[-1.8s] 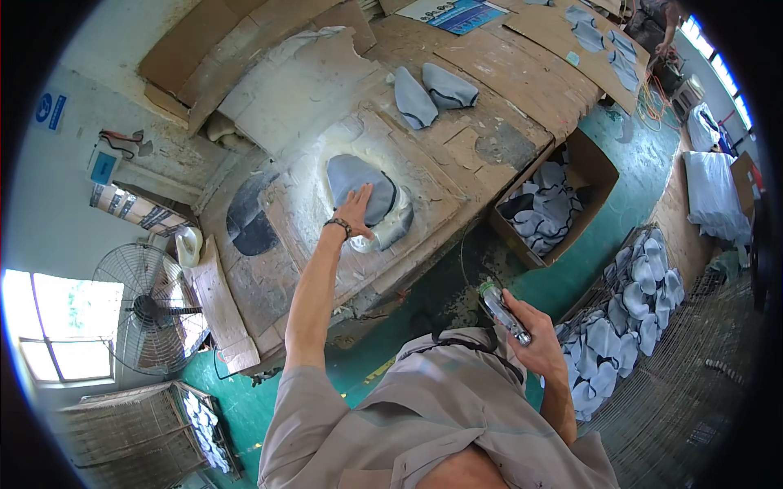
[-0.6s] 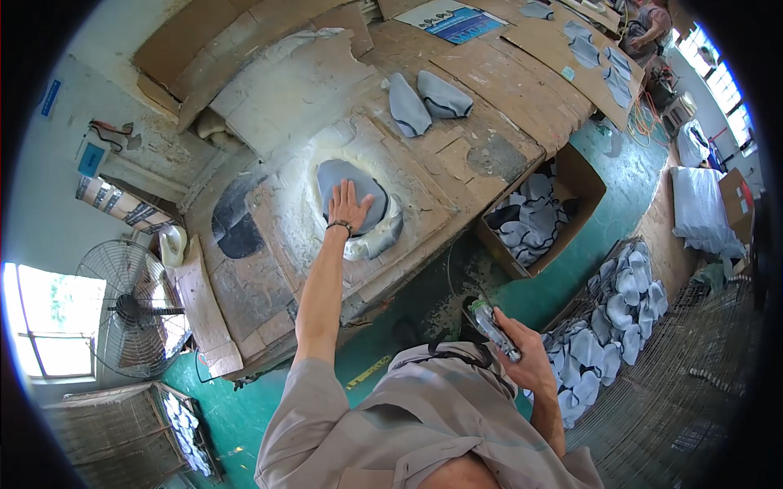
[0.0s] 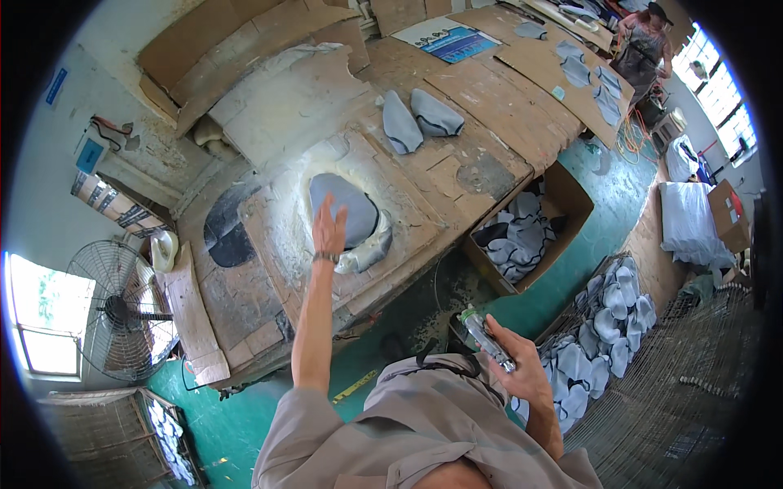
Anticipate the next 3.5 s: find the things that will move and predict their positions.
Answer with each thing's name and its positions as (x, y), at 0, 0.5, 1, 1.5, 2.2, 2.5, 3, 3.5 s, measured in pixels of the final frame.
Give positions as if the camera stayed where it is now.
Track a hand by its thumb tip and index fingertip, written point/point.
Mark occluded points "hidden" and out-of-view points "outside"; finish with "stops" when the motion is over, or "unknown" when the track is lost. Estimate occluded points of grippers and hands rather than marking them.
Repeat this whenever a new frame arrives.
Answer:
metal spray gun with green collar: (486, 341) (499, 334) (483, 341) (477, 344) (488, 358) (487, 379) (411, 377) (341, 417)
left hand: (345, 208)/(329, 194) (368, 389)/(369, 395) (363, 355)/(365, 355) (366, 362)/(369, 362) (369, 362)/(372, 362) (370, 361)/(373, 361) (365, 369)/(367, 370) (352, 370)/(355, 368)
right hand: (492, 361)/(492, 317) (497, 355)/(497, 306) (494, 362)/(476, 310) (486, 363)/(471, 313) (490, 382)/(480, 331) (492, 404)/(484, 348) (407, 399)/(411, 341) (349, 429)/(331, 381)

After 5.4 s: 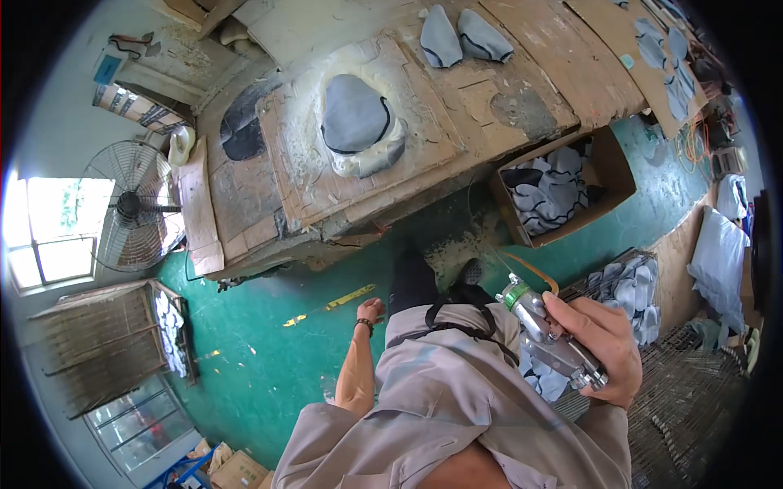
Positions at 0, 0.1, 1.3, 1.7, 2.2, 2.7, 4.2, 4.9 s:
metal spray gun with green collar: (549, 334) (562, 324) (519, 171) (471, 148) (514, 184) (537, 225) (587, 286) (556, 300)
grey fabric saddle cover: (355, 115) (355, 115) (355, 115) (355, 115) (355, 115) (355, 115) (358, 71) (515, 12)
left hand: (378, 300)/(379, 298) (381, 299)/(382, 298) (391, 272)/(392, 273) (389, 261)/(392, 261) (389, 271)/(390, 272) (357, 232)/(354, 228) (324, 49)/(320, 43) outside
right hand: (561, 369)/(555, 290) (574, 360)/(567, 280) (534, 201)/(508, 119) (496, 186)/(453, 104) (539, 234)/(490, 142) (542, 266)/(527, 175) (593, 335)/(594, 248) (542, 326)/(574, 280)

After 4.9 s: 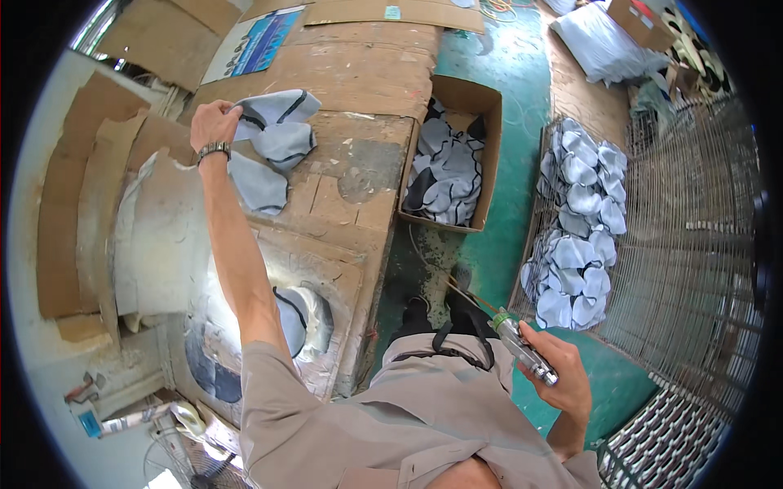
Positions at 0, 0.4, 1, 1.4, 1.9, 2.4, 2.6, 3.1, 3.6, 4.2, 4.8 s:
metal spray gun with green collar: (524, 348) (513, 280) (487, 196) (463, 183) (451, 242) (380, 367) (358, 419) (355, 469) outside outside outside
grey fabric saddle cover: (276, 110) (294, 80) (304, 105) stops
grey fabric saddle cover: (290, 322) (290, 322) (290, 322) (290, 322) (269, 315) stops
left hand: (237, 108)/(230, 107) (259, 76)/(251, 75) (346, 149)/(339, 145) (293, 319)/(277, 320) (294, 337)/(280, 340) (295, 329)/(280, 336) (291, 344)/(275, 348) (372, 384)/(367, 382) (409, 390)/(411, 387) (401, 388)/(403, 385) (409, 389)/(410, 386)
right hand: (529, 369)/(524, 325) (518, 300)/(510, 253) (508, 212)/(475, 170) (503, 191)/(435, 165) (504, 256)/(415, 224) (409, 382)/(354, 352) (383, 437)/(335, 401) (372, 480)/(332, 451) outside/(314, 480) outside outside

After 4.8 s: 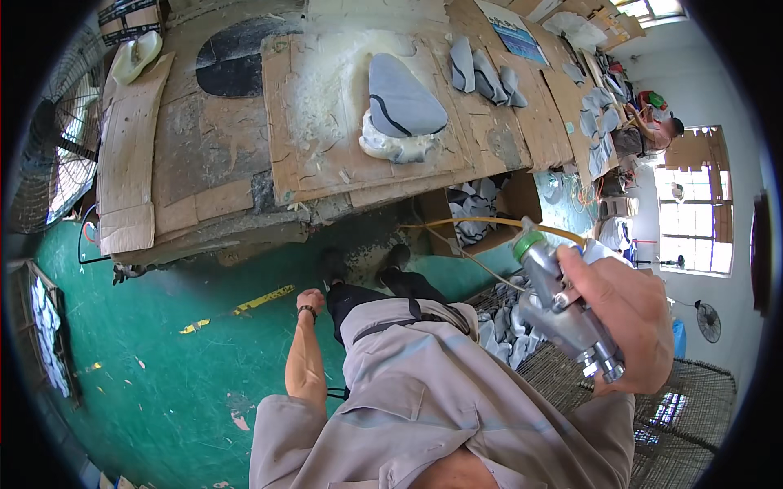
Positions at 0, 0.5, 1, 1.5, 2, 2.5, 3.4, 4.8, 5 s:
metal spray gun with green collar: (565, 306) (582, 305) (606, 267) (613, 231) (625, 216) (624, 222) (630, 227) (588, 272) (596, 257)
grey fabric saddle cover: (404, 98) (404, 98) (404, 98) (404, 98) (404, 98) (404, 98) (404, 97) (500, 126) (500, 126)
left hand: (318, 291)/(319, 289) (316, 291)/(317, 290) (328, 291)/(327, 291) (344, 265)/(342, 266) (342, 284)/(340, 283) (345, 238)/(342, 234) (389, 115)/(386, 109) (495, 150)/(495, 134) (487, 181)/(487, 167)
right hand: (574, 323)/(571, 244) (584, 328)/(585, 265) (611, 295)/(605, 241) (616, 245)/(611, 216) (636, 229)/(620, 203) (634, 226)/(624, 198) (628, 238)/(631, 207) (586, 289)/(593, 258) (594, 273)/(600, 242)

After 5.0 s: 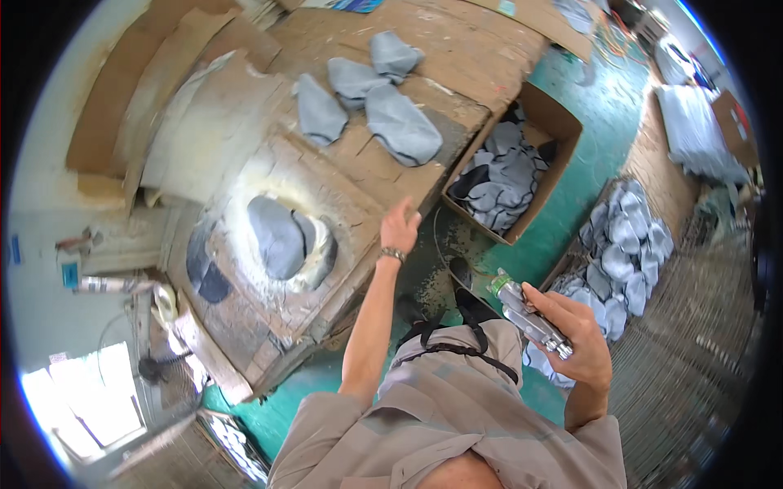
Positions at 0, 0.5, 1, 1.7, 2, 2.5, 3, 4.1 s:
metal spray gun with green collar: (530, 315) (491, 315) (382, 384) (346, 420) (346, 418) (344, 431) (287, 439) (248, 457)
left hand: (417, 216)/(408, 199) (390, 369)/(395, 367) (381, 342)/(381, 338) (301, 294)/(280, 289) (357, 328)/(355, 324) (387, 366)/(389, 363) (374, 351)/(376, 349) (375, 364)/(377, 361)
right hand: (539, 338)/(528, 285) (512, 359)/(481, 282) (399, 401)/(360, 351) (362, 434)/(325, 394) (362, 431)/(326, 393) (362, 445)/(323, 412) (304, 450)/(265, 417) (265, 465)/(222, 442)

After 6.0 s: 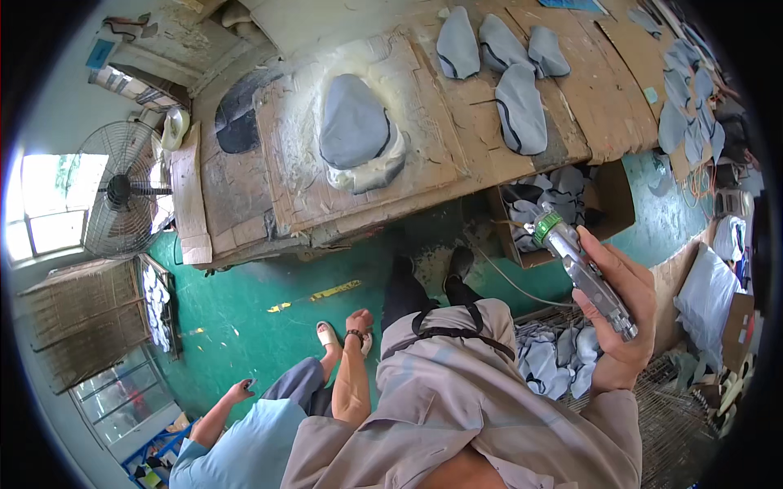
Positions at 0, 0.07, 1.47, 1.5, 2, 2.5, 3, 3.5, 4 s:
metal spray gun with green collar: (582, 273) (576, 268) (567, 302) (572, 302) (567, 322) (586, 321) (592, 325) (576, 305) (405, 207)
grey fabric saddle cover: (354, 121) (354, 121) (354, 121) (354, 121) (371, 119) (398, 58) (508, 112) stops
left hand: (370, 310)/(368, 306) (377, 309)/(376, 307) (349, 169)/(340, 156) (351, 158)/(342, 143) (351, 146)/(347, 142) (353, 53)/(349, 44) (488, 155)/(483, 126) (386, 273)/(383, 266) (461, 291)/(474, 262)
right hand: (578, 298)/(583, 233) (572, 297)/(578, 232) (576, 314)/(574, 255) (579, 319)/(577, 261) (573, 355)/(580, 280) (577, 362)/(598, 280) (590, 368)/(603, 293) (587, 349)/(585, 258) (399, 241)/(417, 177)

